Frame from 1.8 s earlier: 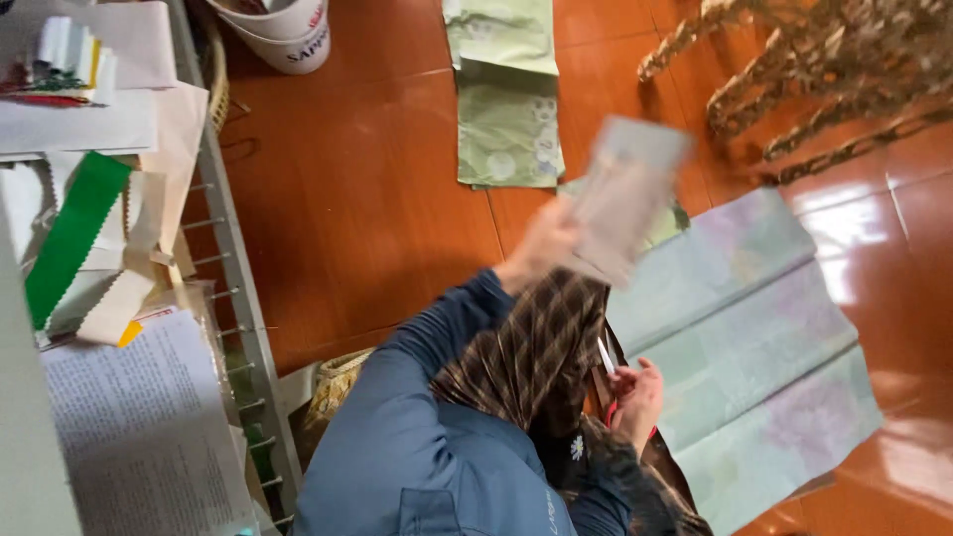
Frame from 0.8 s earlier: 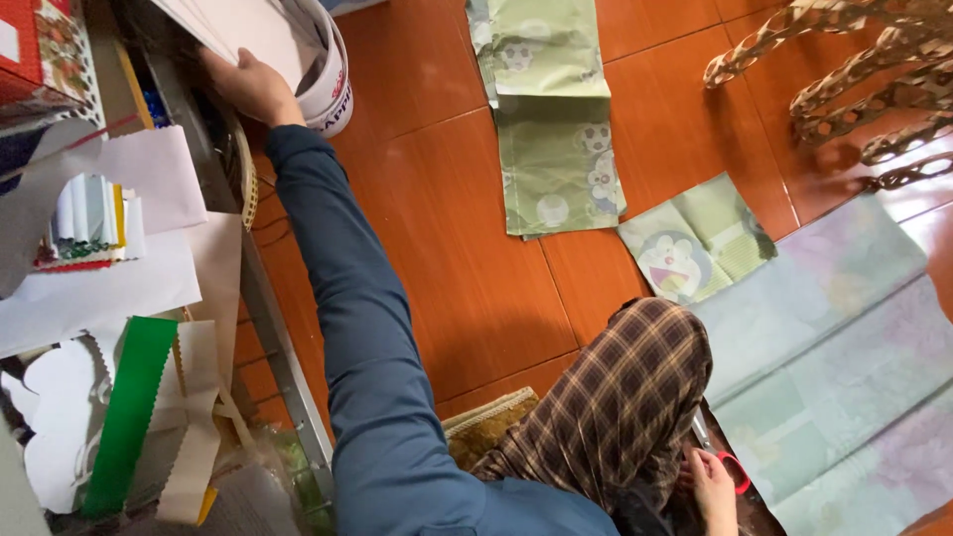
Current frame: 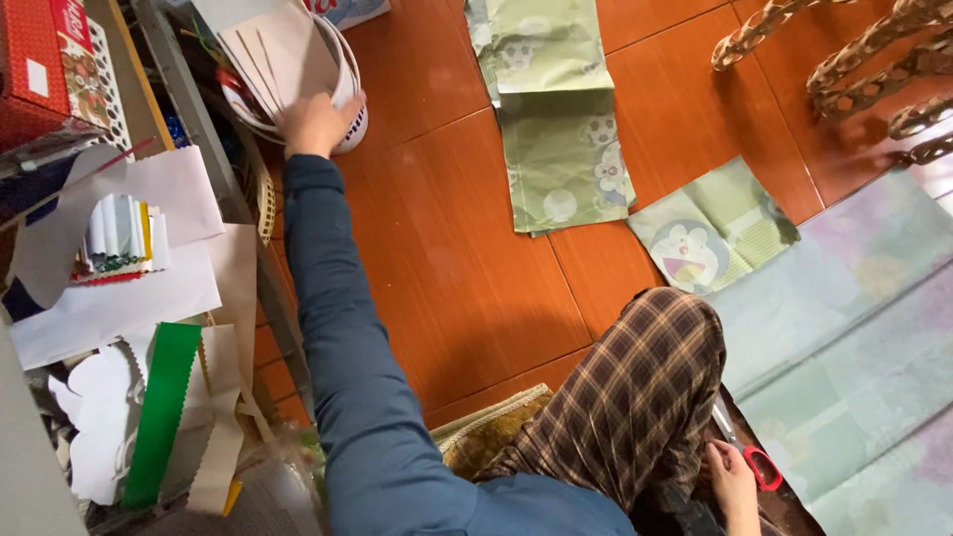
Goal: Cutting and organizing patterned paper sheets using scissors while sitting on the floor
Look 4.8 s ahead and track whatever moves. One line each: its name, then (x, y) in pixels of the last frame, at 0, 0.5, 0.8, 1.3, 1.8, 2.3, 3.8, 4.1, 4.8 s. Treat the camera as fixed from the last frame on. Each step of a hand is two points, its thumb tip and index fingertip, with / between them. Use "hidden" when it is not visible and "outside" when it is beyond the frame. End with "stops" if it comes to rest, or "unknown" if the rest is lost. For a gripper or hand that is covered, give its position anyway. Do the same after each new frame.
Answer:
beige cardboard pieces: (271, 52) (243, 54) stops
red-handled scissors: (740, 447) (738, 448) (719, 433) (712, 433) (705, 438) (715, 424) (761, 440) (763, 443) (742, 456)
small green cartoon paper square: (712, 231) (712, 231) (712, 231) (712, 231) (735, 226) (787, 209) stops
pale floral paper sheet: (849, 357) (849, 357) (849, 357) (849, 357) (849, 357) (854, 377) (871, 392) (855, 393) (876, 375)
left hand: (344, 86)/(320, 107) (358, 122)/(337, 87) (607, 229)/(612, 198) (711, 327)/(716, 306) (685, 257)/(692, 233) (697, 275)/(705, 252) (751, 283)/(753, 281) (709, 281)/(718, 265) (745, 264)/(743, 259)
right hand: (710, 446)/(709, 442) (705, 449)/(704, 442) (691, 445)/(694, 432) (698, 435)/(723, 428) (695, 441)/(714, 429) (718, 444)/(730, 425) (740, 448)/(761, 445) (742, 450)/(762, 447) (763, 468)/(719, 438)

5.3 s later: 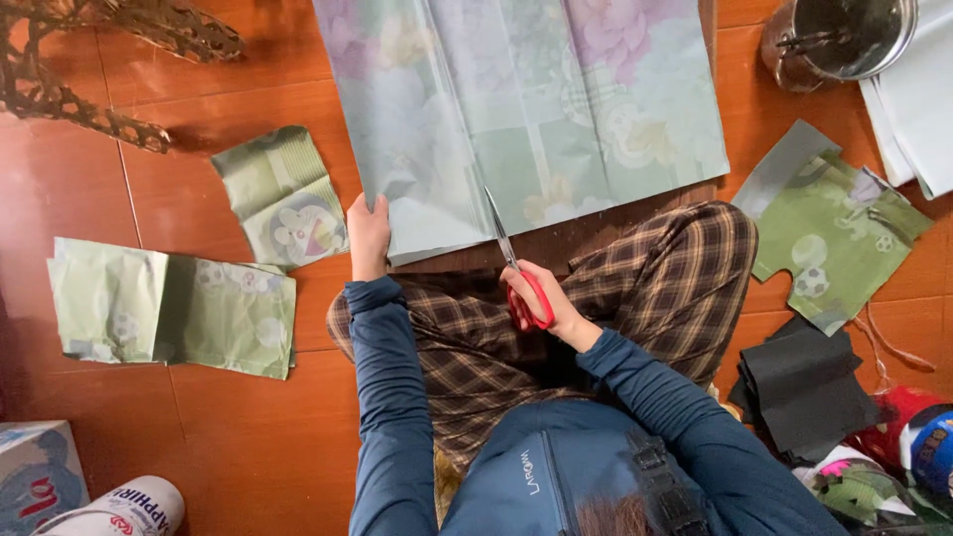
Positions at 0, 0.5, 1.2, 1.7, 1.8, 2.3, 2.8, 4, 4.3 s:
red-handled scissors: (512, 262) (497, 237) (495, 180) (498, 167) (495, 172) (488, 150) (485, 116) (473, 18) (508, 60)
pale floral paper sheet: (524, 104) (527, 99) (536, 90) (536, 92) (538, 88) (540, 92) (538, 87) (551, 93) (623, 74)
left hand: (384, 199)/(381, 191) (387, 199)/(381, 191) (400, 203)/(388, 198) (399, 203)/(394, 196) (401, 203)/(394, 198) (405, 209)/(400, 220) (403, 208)/(400, 224) (401, 217)/(396, 222) (411, 214)/(404, 207)
right hand: (511, 268)/(504, 278) (495, 234)/(491, 246) (483, 176)/(486, 190) (490, 168)/(486, 178) (483, 170)/(486, 183) (475, 150)/(481, 162) (470, 115)/(482, 136) (456, 26)/(468, 44) (493, 76)/(505, 89)

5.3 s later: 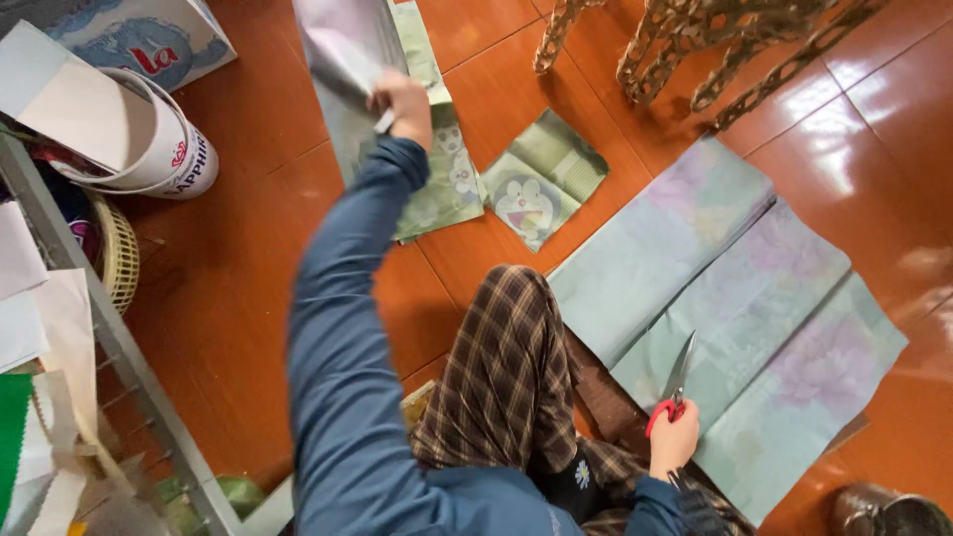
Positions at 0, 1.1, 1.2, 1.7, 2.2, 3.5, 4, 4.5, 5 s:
red-handled scissors: (676, 395) (667, 405) (661, 402) (647, 382) (644, 452) (662, 407) (694, 382) (703, 350) (730, 326)
pale floral paper sheet: (762, 354) (767, 349) (747, 342) (715, 288) (696, 286) (700, 298) (714, 303) stops
floral paper strip with rabbit print: (354, 67) (400, 105) stops
left hand: (386, 92)/(380, 78) (657, 340)/(641, 321) (651, 346)/(635, 325) (608, 262)/(603, 256) (629, 328)/(613, 325) (606, 335)/(594, 338) (612, 346)/(603, 346) (613, 350)/(599, 351) (619, 358)/(603, 355)
right hand: (667, 409)/(683, 400) (662, 417)/(674, 409) (651, 416)/(665, 406) (635, 390)/(647, 379) (662, 456)/(625, 440) (686, 407)/(643, 393) (703, 369)/(680, 379) (709, 342)/(687, 354) (734, 319)/(712, 332)

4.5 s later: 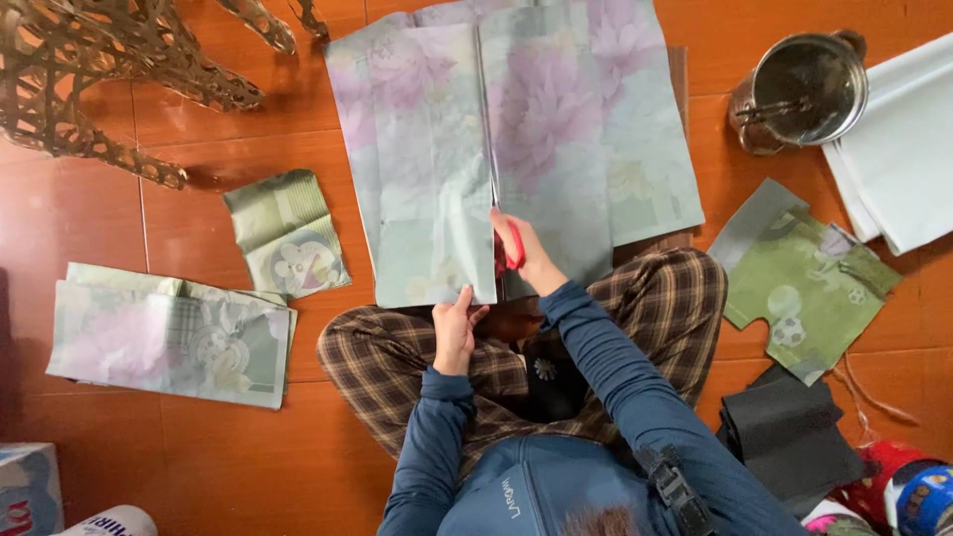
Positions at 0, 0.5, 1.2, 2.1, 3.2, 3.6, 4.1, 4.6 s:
red-handled scissors: (497, 211) (496, 169) (504, 127) (492, 111) (519, 295) (502, 273) (493, 253) (484, 224)
pale floral paper sheet: (491, 156) (488, 159) (498, 156) (558, 173) stops
floral paper panel pieces: hidden hidden hidden (433, 194) (462, 180) (470, 192) (472, 197) (471, 206)
left hand: (465, 283)/(467, 290) (469, 286)/(470, 290) (474, 293)/(470, 286) (480, 309)/(489, 307) (454, 230)/(455, 242) (466, 238)/(460, 254) (470, 243)/(461, 263) (476, 248)/(463, 266)
right hand: (491, 204)/(496, 226) (489, 163)/(495, 187) (487, 121)/(499, 147) (481, 120)/(497, 132) (517, 293)/(510, 305) (493, 278)/(491, 283) (490, 257)/(490, 275) (472, 226)/(479, 243)

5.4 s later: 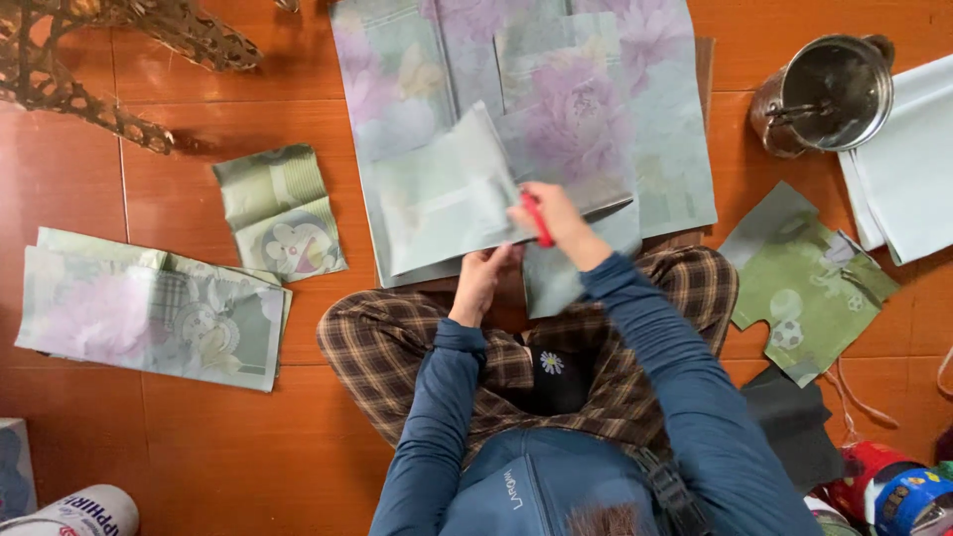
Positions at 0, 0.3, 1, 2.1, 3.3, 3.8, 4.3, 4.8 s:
red-handled scissors: (524, 198) (638, 161) (658, 169) (691, 191) (690, 143) stops
pale floral paper sheet: (573, 156) (573, 156) (573, 156) (573, 156) (544, 197) (534, 162) (557, 164) (646, 213)
floral paper panel pieces: (454, 194) (561, 165) (571, 172) (302, 200) stops
left hand: (507, 238)/(502, 234) (505, 238)/(497, 230) (523, 203)/(515, 197) (364, 234)/(359, 227) (498, 240)/(501, 228) (503, 230)/(490, 245) (494, 207)/(490, 228) (512, 224)/(510, 208)
right hand: (512, 208)/(516, 186) (627, 182)/(632, 185) (638, 185)/(649, 180) (671, 200)/(694, 191) (615, 178)/(628, 149) (587, 166)/(606, 158) (587, 179)/(594, 191) (617, 216)/(622, 198)

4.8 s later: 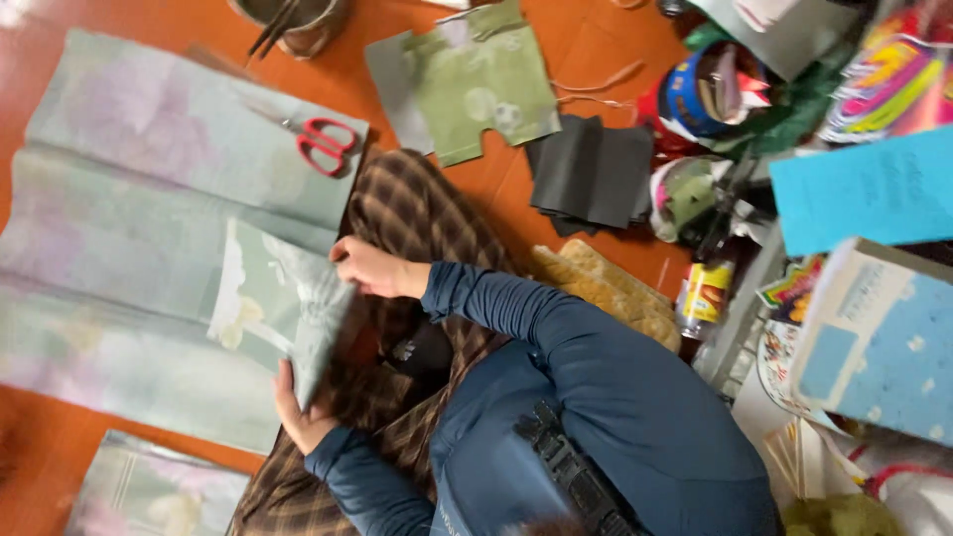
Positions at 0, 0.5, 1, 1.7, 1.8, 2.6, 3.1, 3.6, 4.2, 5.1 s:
red-handled scissors: (301, 134) (301, 134) (301, 134) (301, 134) (301, 134) (359, 168) (350, 140) (396, 112) stops
pale floral paper sheet: (283, 305) (301, 350) (310, 403) outside outside outside hidden hidden hidden hidden
stack of floral paper sheets: (171, 231) (171, 231) (171, 231) (171, 231) (171, 231) (171, 231) (231, 257) (245, 260) (258, 219) (231, 229)
left hand: (285, 373)/(280, 359) (286, 400)/(263, 398) (333, 416)/(289, 415) outside outside (253, 533)/outside (264, 420)/(237, 448) (242, 431)/(229, 434) (276, 362)/(273, 364) (306, 334)/(286, 343)
right hand: (342, 273)/(332, 258) (346, 318)/(328, 307) (377, 323)/(361, 309) (382, 343)/(380, 345) (383, 335)/(380, 338) (366, 196)/(371, 185) (365, 174)/(355, 127) (366, 148)/(375, 127) (362, 166)/(373, 146) (332, 198)/(327, 169)

